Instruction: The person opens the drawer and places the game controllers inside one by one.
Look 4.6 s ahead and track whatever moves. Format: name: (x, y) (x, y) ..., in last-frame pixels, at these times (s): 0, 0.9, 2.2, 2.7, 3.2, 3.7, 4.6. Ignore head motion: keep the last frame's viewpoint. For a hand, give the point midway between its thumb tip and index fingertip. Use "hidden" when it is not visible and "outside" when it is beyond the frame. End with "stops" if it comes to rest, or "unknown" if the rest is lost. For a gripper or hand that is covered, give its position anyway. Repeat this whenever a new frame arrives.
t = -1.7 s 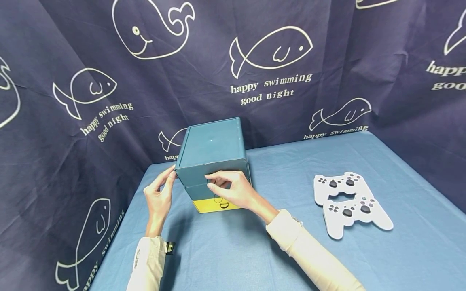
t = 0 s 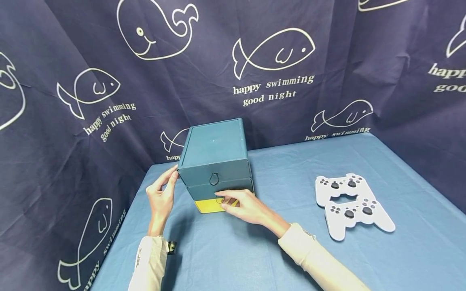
teal drawer with loop pull: (219, 188) (219, 189) (220, 197) (219, 200) (219, 205) (219, 209) (220, 219)
right hand: (222, 201) (219, 201) (219, 211) (219, 217) (220, 224) (220, 229) (221, 239)

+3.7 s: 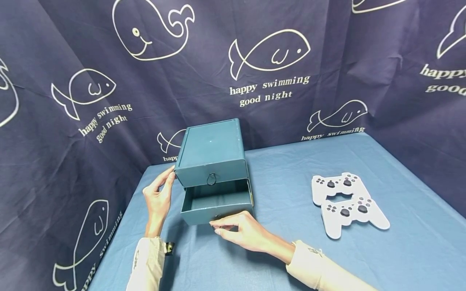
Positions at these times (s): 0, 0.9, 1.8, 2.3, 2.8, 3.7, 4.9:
teal drawer with loop pull: (216, 209) (217, 218) (217, 224) stops
right hand: (218, 229) (219, 239) (219, 246) (218, 249) (218, 249) (236, 258) (326, 199)

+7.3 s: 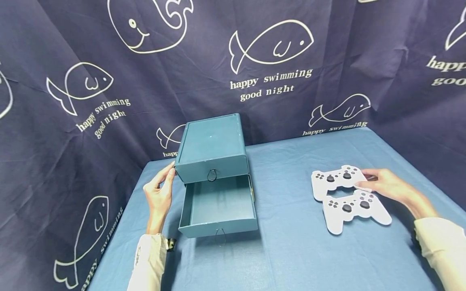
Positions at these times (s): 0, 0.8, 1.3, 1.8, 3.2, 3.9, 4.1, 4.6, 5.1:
white game controller: (339, 177) (338, 175) (335, 171) (334, 169) (313, 172) (276, 183) (267, 184) (252, 188) (245, 192)
right hand: (362, 179) (363, 178) (363, 174) (360, 174) (339, 182) (304, 190) (295, 190) (282, 193) (275, 195)

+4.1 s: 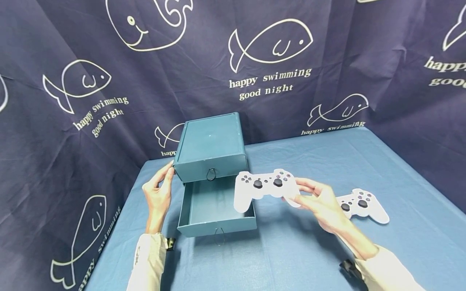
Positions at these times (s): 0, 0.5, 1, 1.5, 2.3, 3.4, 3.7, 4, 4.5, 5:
white game controller: (267, 183) (251, 187) (244, 191) (240, 193) (237, 196) (231, 195) (226, 197) (223, 198) (220, 199) (216, 205)
right hand: (294, 190) (281, 192) (274, 194) (270, 194) (261, 193) (249, 192) (244, 195) (241, 196) (239, 199) (242, 196)

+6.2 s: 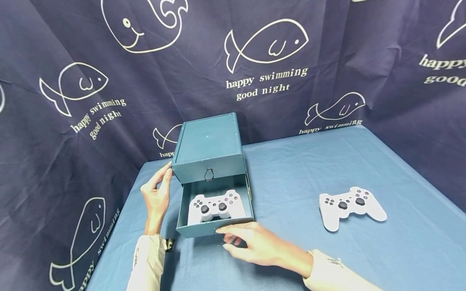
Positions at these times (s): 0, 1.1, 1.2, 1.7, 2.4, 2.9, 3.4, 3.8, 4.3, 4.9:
teal drawer with loop pull: (216, 223) (215, 222) (215, 223) (215, 222) (216, 220) (215, 215) (215, 209) (215, 205) (215, 199) (215, 195)
right hand: (226, 241) (217, 245) (217, 245) (216, 245) (217, 241) (217, 235) (217, 226) (217, 222) (217, 214) (216, 210)

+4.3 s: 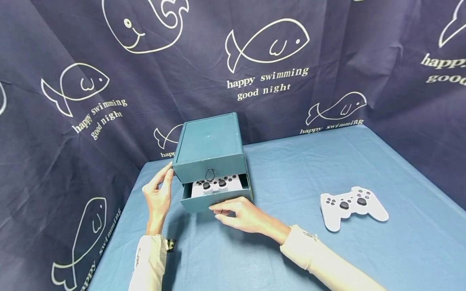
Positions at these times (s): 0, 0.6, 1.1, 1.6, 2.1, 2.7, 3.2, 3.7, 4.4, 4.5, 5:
teal drawer with loop pull: (216, 199) (216, 195) (216, 192) (215, 190) (216, 188) stops
right hand: (218, 214) (217, 210) (217, 207) (217, 203) (217, 200) (217, 198) (217, 196) (217, 196) (229, 202) (230, 202) (226, 206)

